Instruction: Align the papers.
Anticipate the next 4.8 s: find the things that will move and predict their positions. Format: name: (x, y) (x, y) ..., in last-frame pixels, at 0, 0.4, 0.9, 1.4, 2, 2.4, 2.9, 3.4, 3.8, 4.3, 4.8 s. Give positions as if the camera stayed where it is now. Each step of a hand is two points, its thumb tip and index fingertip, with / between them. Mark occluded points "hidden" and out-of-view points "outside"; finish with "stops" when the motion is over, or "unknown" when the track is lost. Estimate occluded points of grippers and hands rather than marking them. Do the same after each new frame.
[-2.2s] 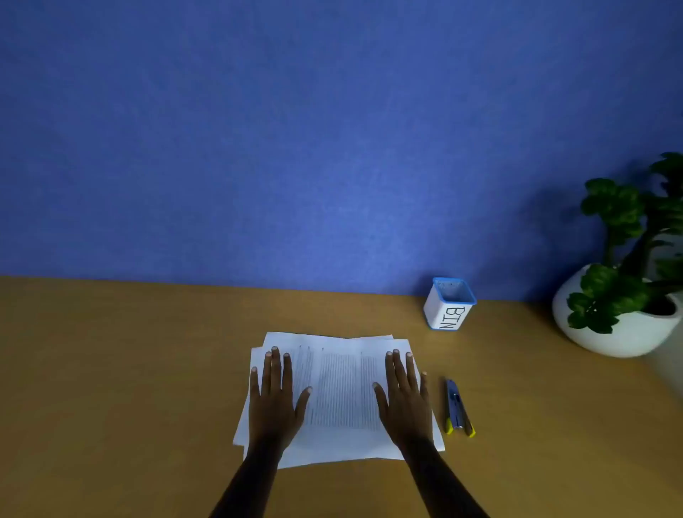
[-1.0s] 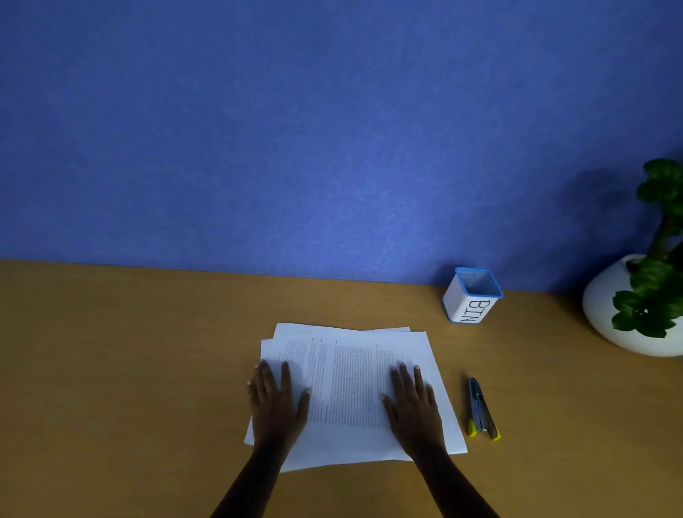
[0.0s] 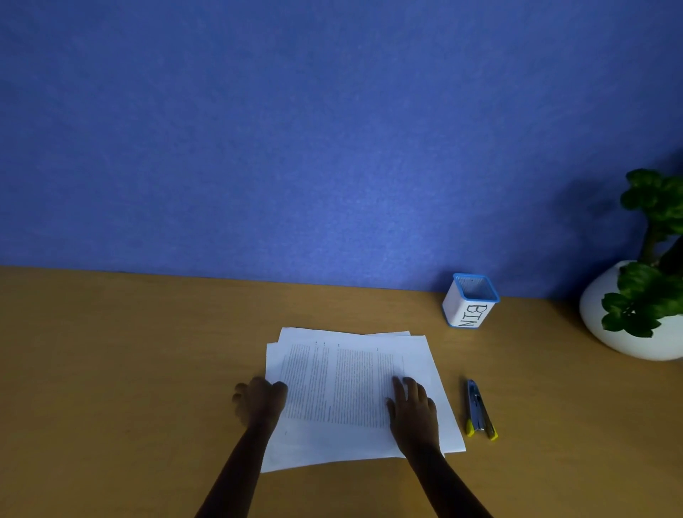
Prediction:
stack of printed papers: (352, 394) (352, 393) (360, 356) (371, 329) (374, 316) (367, 315) (369, 354) (400, 323) (363, 323) (380, 325) (370, 334)
left hand: (275, 390)/(271, 396) (281, 387)/(281, 388) (298, 330)/(297, 326) (310, 301)/(318, 297) (333, 265)/(328, 267) (327, 260)/(322, 267) (376, 270)/(377, 270) (356, 251)/(314, 209) (349, 240)/(346, 239) (411, 265)/(396, 230) (387, 245)/(359, 252)
right hand: (384, 401)/(397, 379) (383, 394)/(395, 370) (331, 400)/(337, 358) (380, 351)/(368, 339) (408, 271)/(414, 267) (408, 266)/(431, 237) (374, 250)/(370, 250) (414, 221)/(408, 237) (421, 208)/(434, 176) (413, 231)/(404, 230) (408, 248)/(407, 246)

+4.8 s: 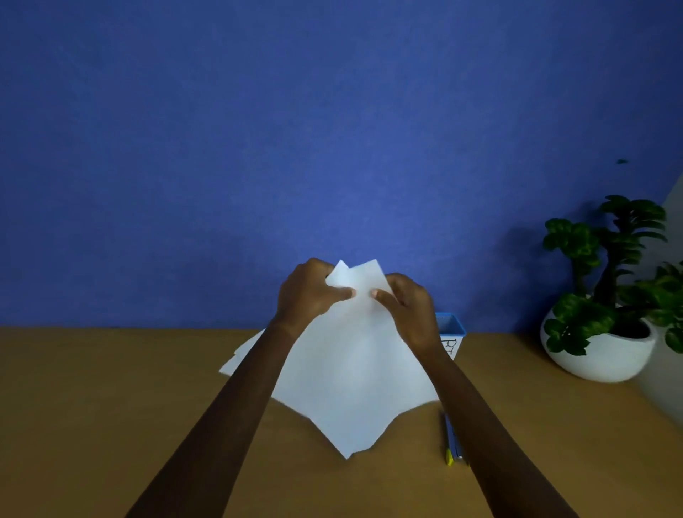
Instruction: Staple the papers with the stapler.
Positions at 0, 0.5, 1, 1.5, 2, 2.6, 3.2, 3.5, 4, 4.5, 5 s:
stack of printed papers: (347, 363) (340, 360) (336, 360) (336, 354) (338, 352) (341, 355) (339, 366) (337, 368) (336, 358) (338, 355) (330, 349)
metal stapler with yellow tips: (452, 440) (426, 416) (409, 401) (355, 328) (354, 324) (349, 325) (351, 309) (348, 305) (354, 313) (350, 319) (349, 320)
left hand: (355, 285)/(333, 292) (314, 298)/(308, 294) (312, 299)/(303, 295) (322, 293)/(312, 283) (327, 293)/(322, 292) (331, 295)/(317, 289) (334, 294)/(318, 289) (333, 296)/(320, 286) (327, 292)/(315, 284) (327, 288)/(316, 281) (326, 289)/(324, 287)
right hand: (373, 287)/(373, 286) (439, 420)/(446, 408) (409, 397)/(406, 396) (350, 314)/(337, 319) (346, 308)/(334, 315) (343, 306)/(337, 318) (341, 305)/(350, 300) (340, 321)/(348, 295) (345, 295)/(343, 311) (343, 300)/(336, 313) (343, 298)/(335, 312)

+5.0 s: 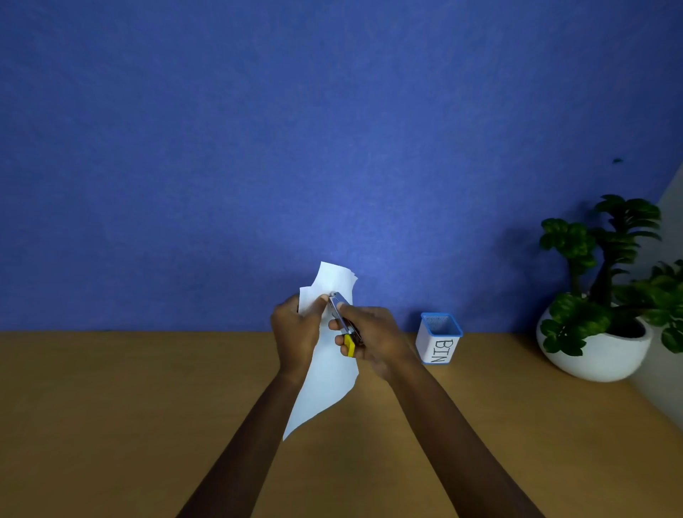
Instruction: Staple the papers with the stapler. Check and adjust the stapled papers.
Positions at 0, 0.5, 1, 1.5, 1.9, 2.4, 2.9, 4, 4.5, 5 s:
stack of printed papers: (324, 352) (331, 307) (327, 344) (326, 371) (324, 372) (325, 374) (337, 384) (319, 369) (322, 370) (343, 370)
metal stapler with yellow tips: (344, 324) (343, 322) (346, 322) (349, 305) (349, 301) (346, 307) (338, 313) (424, 429) (428, 427) (432, 437)
left hand: (321, 291)/(319, 289) (324, 294)/(316, 320) (321, 294)/(322, 313) (321, 285)/(314, 294) (321, 282)/(310, 286) (323, 284)/(307, 273) (326, 302)/(320, 300) (301, 299)/(291, 295) (305, 300)/(300, 297) (318, 295)/(320, 303)
right hand: (338, 300)/(329, 315) (333, 305)/(325, 309) (336, 302)/(326, 305) (343, 305)/(343, 290) (346, 297)/(343, 277) (355, 325)/(347, 304) (354, 332)/(338, 313) (421, 426)/(426, 422) (437, 425)/(437, 420) (354, 306)/(347, 311)

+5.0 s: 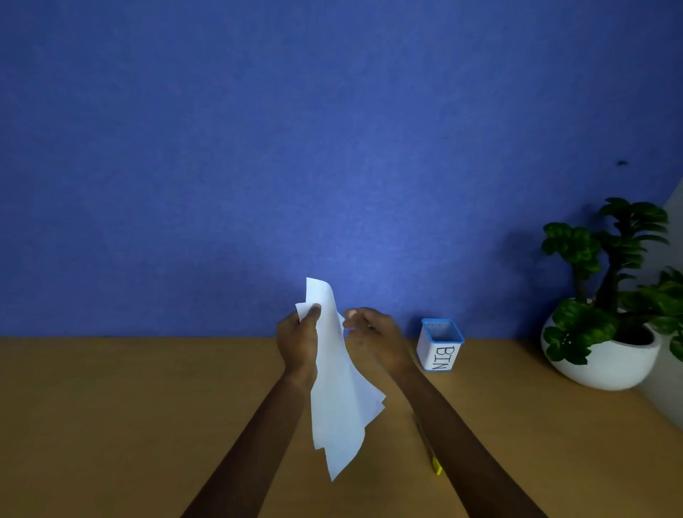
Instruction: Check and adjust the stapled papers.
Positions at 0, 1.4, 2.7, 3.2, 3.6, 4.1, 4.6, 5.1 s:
stack of printed papers: (338, 379) (333, 374) (340, 378) (340, 394) (338, 392) (341, 384) (342, 390) (341, 380)
left hand: (314, 303)/(315, 311) (335, 292)/(333, 292) (347, 297)/(345, 300) (344, 299)/(349, 306) (338, 295)/(342, 297) (347, 291)/(346, 295) (346, 293)/(352, 294) (344, 289)/(344, 292)
right hand: (350, 314)/(343, 318) (355, 293)/(361, 278) (348, 318)/(363, 300) (345, 296)/(358, 282) (349, 310)/(354, 297) (351, 299)/(361, 293) (358, 293)/(360, 292) (349, 299)/(355, 286)

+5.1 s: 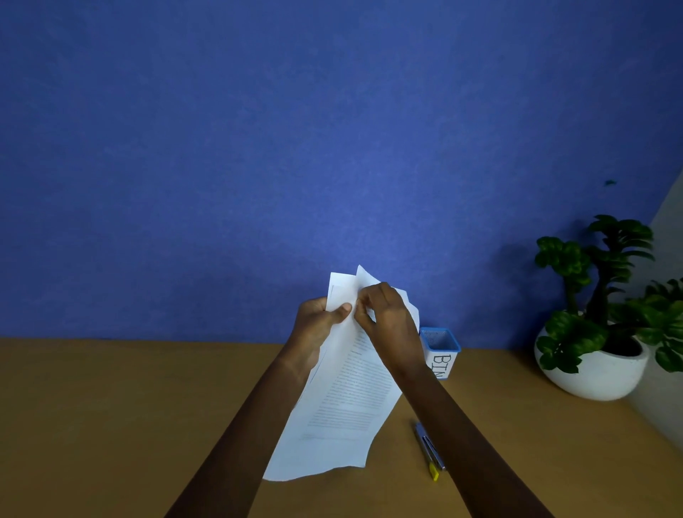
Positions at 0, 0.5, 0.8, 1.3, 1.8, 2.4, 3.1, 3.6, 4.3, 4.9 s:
stack of printed papers: (344, 382) (345, 388) (336, 365) (334, 385) (340, 393) (345, 405) (348, 407) (348, 407) (346, 417) (336, 424)
left hand: (348, 295)/(348, 298) (339, 297)/(343, 298) (323, 305)/(329, 308) (305, 327)/(307, 326) (324, 336)/(312, 324) (320, 441)/(311, 411) (319, 430)/(312, 407) (309, 417)/(292, 401) (306, 427)/(297, 431) (290, 437)/(289, 431)
right hand: (353, 305)/(359, 292) (361, 298)/(362, 300) (361, 320)/(365, 321) (365, 393)/(364, 393) (363, 427)/(360, 424) (372, 414)/(370, 423) (456, 326)/(455, 330) (424, 348)/(424, 364) (379, 404)/(391, 401) (380, 433)/(384, 434)

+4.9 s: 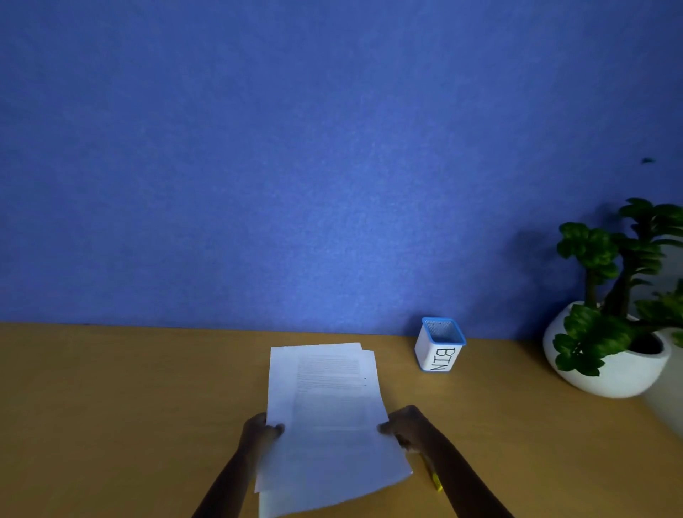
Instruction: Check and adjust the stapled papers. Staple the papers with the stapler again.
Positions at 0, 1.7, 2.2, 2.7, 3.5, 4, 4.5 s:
stack of printed papers: (330, 422) (342, 362) (329, 360) (322, 358) (329, 366) (335, 365) (340, 371)
metal stapler with yellow tips: (432, 472) (432, 472) (432, 472) (413, 440) (385, 337) (379, 351) (365, 295)
left hand: (280, 435)/(279, 428) (308, 347)/(304, 334) (294, 340)/(295, 331) (285, 335)/(286, 325) (305, 334)/(303, 320) (312, 333)/(309, 318) (318, 334)/(319, 324)
right hand: (377, 432)/(381, 433) (379, 366)/(384, 352) (411, 425)/(420, 413) (414, 433)/(416, 440) (394, 344)/(369, 317) (375, 322)/(366, 325) (357, 296)/(352, 286)

